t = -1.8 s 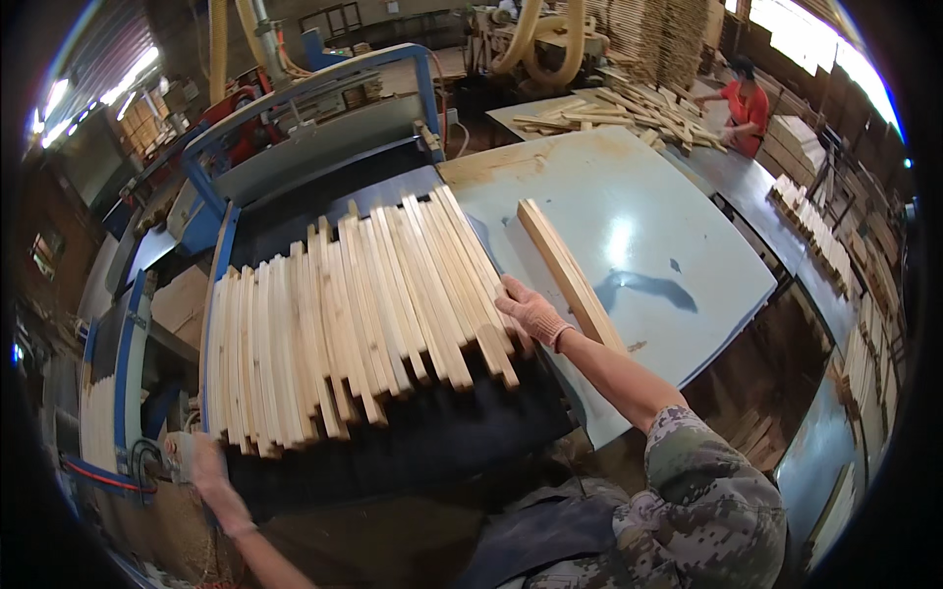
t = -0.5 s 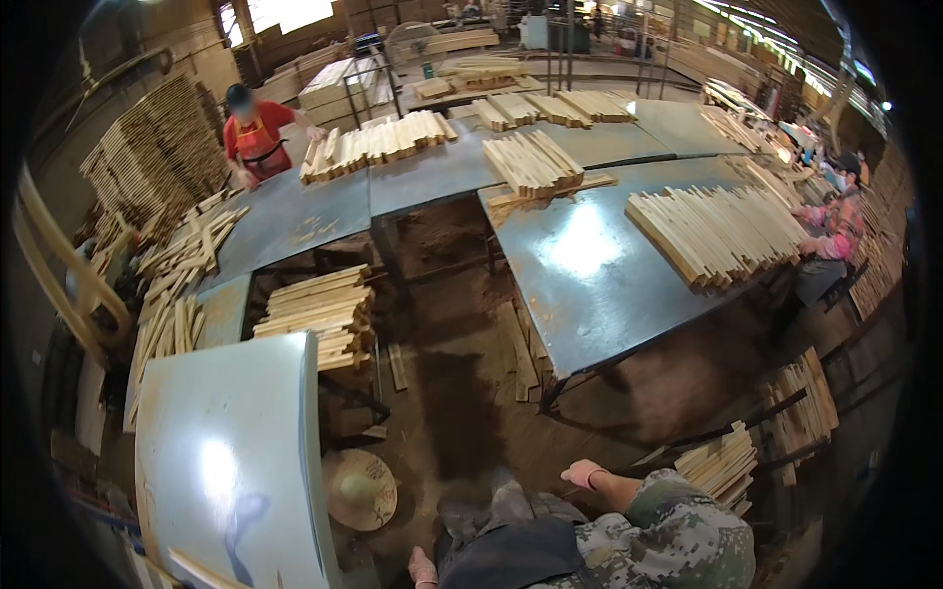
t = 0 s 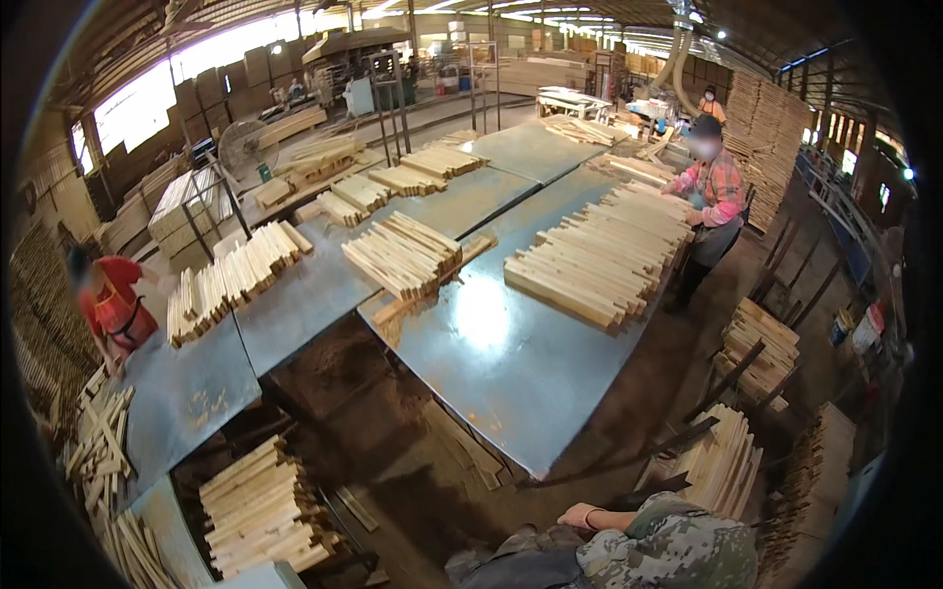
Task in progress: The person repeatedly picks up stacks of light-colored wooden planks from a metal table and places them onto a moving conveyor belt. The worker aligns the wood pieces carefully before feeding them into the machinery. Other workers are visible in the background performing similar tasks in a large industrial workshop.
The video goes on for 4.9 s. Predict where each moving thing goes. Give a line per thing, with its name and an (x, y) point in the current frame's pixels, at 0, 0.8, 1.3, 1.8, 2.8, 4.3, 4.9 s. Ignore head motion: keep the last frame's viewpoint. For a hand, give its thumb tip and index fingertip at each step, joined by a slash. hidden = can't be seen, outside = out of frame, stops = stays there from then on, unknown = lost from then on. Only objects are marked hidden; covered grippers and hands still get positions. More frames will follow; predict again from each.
wide bundle of pale wooden planks: (265, 259) (265, 259) (265, 259) (265, 259) (268, 245) (280, 289) (286, 305)
left hand: (416, 557)/(425, 553) (339, 415)/(346, 423) (312, 384)/(312, 389) (274, 348)/(278, 358) (245, 315)/(232, 321) (284, 363)/(257, 366) (256, 361)/(247, 363)
right hand: (565, 525)/(567, 524) (392, 392)/(399, 396) (350, 359)/(356, 366) (332, 319)/(341, 324) (306, 243)/(314, 244) (331, 275)/(342, 276) (342, 288)/(353, 282)

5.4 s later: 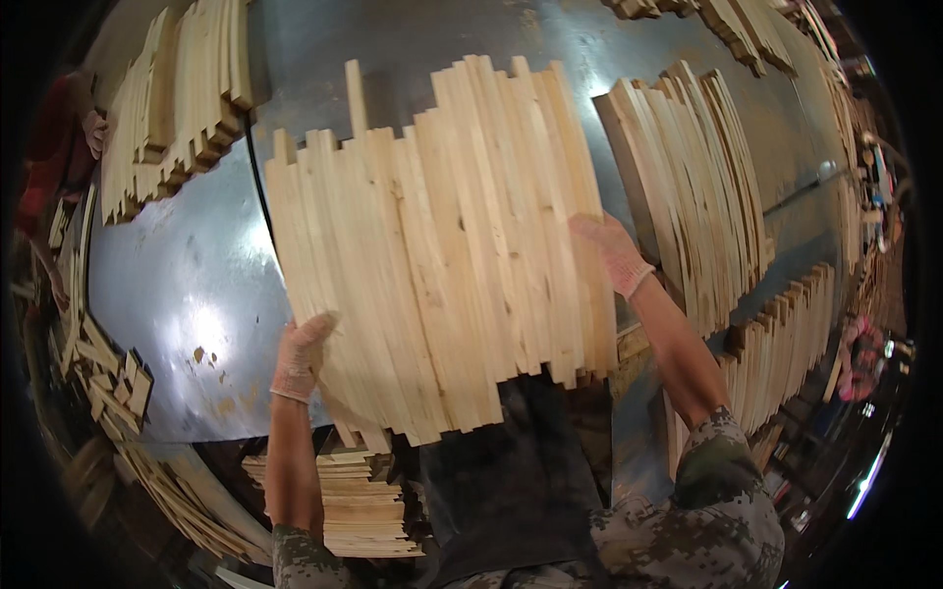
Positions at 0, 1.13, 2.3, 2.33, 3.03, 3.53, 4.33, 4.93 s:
wide bundle of pale wooden planks: (442, 250) outside outside outside outside outside outside outside
long single wooden plank: (376, 206) outside outside outside outside outside outside outside
left hand: (323, 318)/(325, 302) outside outside outside outside outside outside outside
right hand: (576, 220)/(569, 215) (295, 576)/(266, 522) outside outside outside outside outside (300, 584)/(297, 570)

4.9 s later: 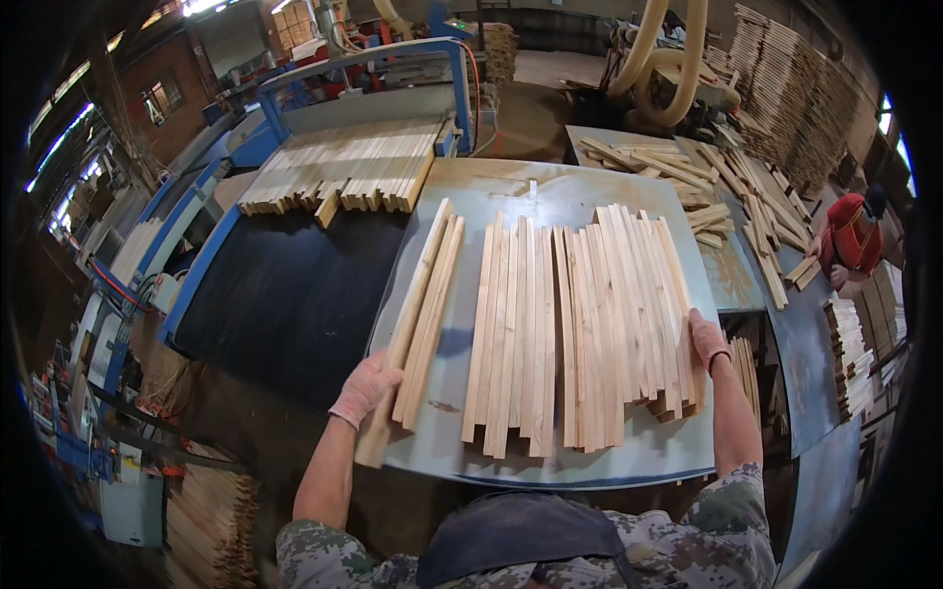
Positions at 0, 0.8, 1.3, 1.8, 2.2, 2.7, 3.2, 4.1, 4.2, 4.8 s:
wide bundle of pale wooden planks: (582, 327) (565, 335) (565, 335) (560, 334) (551, 341) (526, 328) (525, 326) (523, 326) (519, 324) (348, 304)
thin bunch of wooden planks: (430, 321) (455, 334) (455, 321) hidden hidden hidden hidden hidden hidden hidden
long single wooden plank: (408, 327) (432, 343) (444, 356) (440, 346) (428, 332) hidden hidden hidden hidden hidden
left hand: (399, 372)/(405, 355) (454, 361)/(427, 327) (444, 348)/(453, 346) (454, 343)/(438, 321) (431, 331)/(431, 315) (434, 334)/(412, 314) (446, 324)/(419, 304) (441, 340)/(414, 310) (439, 337)/(413, 304) (288, 302)/(275, 282)
right hand: (689, 317)/(692, 325) (684, 305)/(688, 324) (680, 305)/(685, 327) (680, 306)/(683, 325) (659, 326)/(662, 344) (657, 323)/(651, 322) (658, 285)/(647, 287) (652, 317)/(656, 334) (648, 321)/(651, 335) (449, 312)/(461, 314)

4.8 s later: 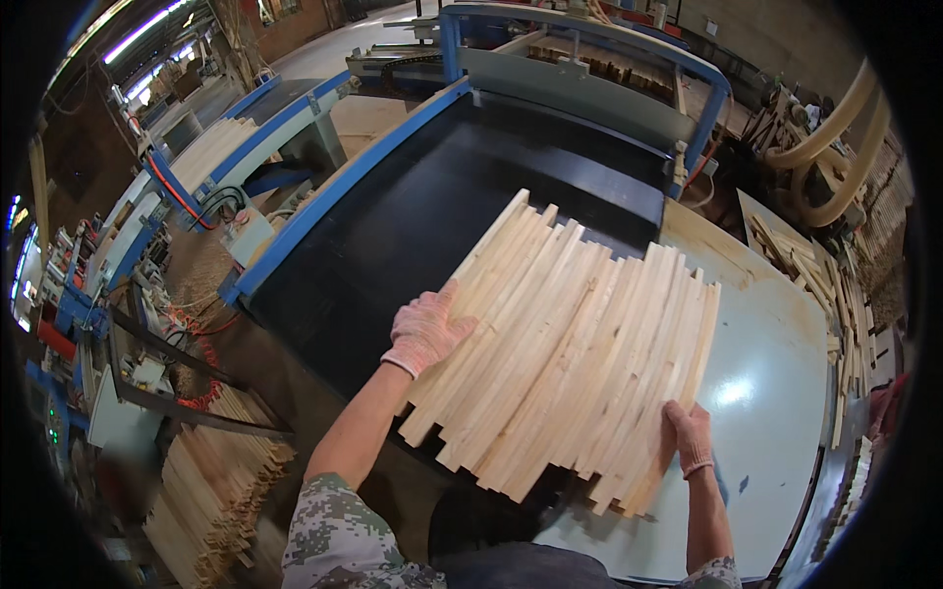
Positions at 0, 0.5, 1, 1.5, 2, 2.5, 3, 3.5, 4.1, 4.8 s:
wide bundle of pale wooden planks: (560, 356) (400, 266) (441, 252) hidden hidden hidden hidden hidden hidden hidden
left hand: (472, 324)/(450, 283) (347, 227)/(321, 206) (360, 197)/(344, 179) (598, 550)/(610, 550) (503, 541)/(499, 540) (616, 588)/(615, 587) outside outside outside outside
right hand: (670, 405)/(671, 405) (497, 304)/(508, 306) (458, 328)/(468, 325) outside/(585, 588) outside outside outside unknown

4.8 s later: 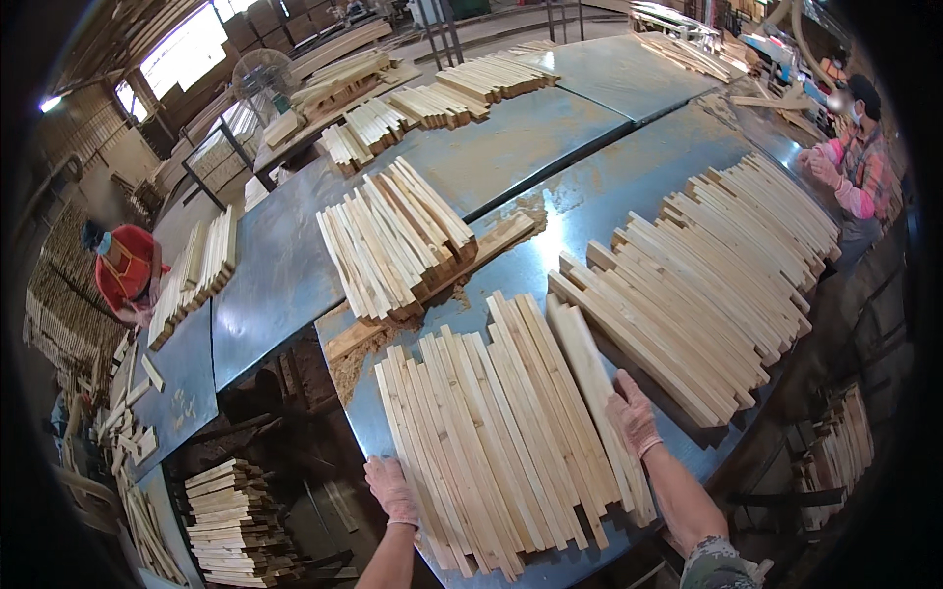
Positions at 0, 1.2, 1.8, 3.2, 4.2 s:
wide bundle of knotty wooden planks: (501, 439) outside outside hidden hidden
left hand: (396, 458)/(383, 455) outside unknown
right hand: (615, 394)/(623, 372) (520, 550)/(513, 538) outside unknown

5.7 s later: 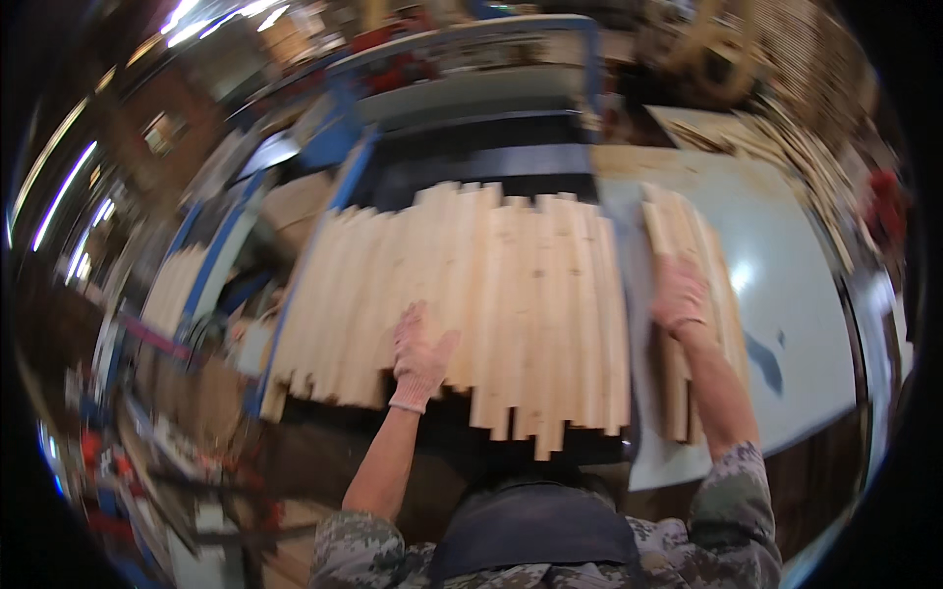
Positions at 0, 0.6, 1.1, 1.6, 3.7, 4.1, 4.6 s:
wide bundle of knotty wooden planks: (548, 317) (447, 332) (447, 332) (447, 332) hidden hidden hidden
small bunch of wooden planks: (690, 302) (684, 289) (669, 367) (674, 357) (743, 346) hidden hidden
left hand: (455, 335)/(420, 303) (264, 352)/(230, 344) (312, 433)/(331, 414) (538, 486)/(556, 454) (724, 529)/(719, 529) (705, 489)/(692, 483) (762, 476)/(752, 475)
right hand: (668, 288)/(668, 256) (678, 312)/(687, 265) (671, 370)/(703, 341) (723, 432)/(737, 423) (632, 582)/(626, 584) (700, 573)/(694, 576) (745, 553)/(739, 557)

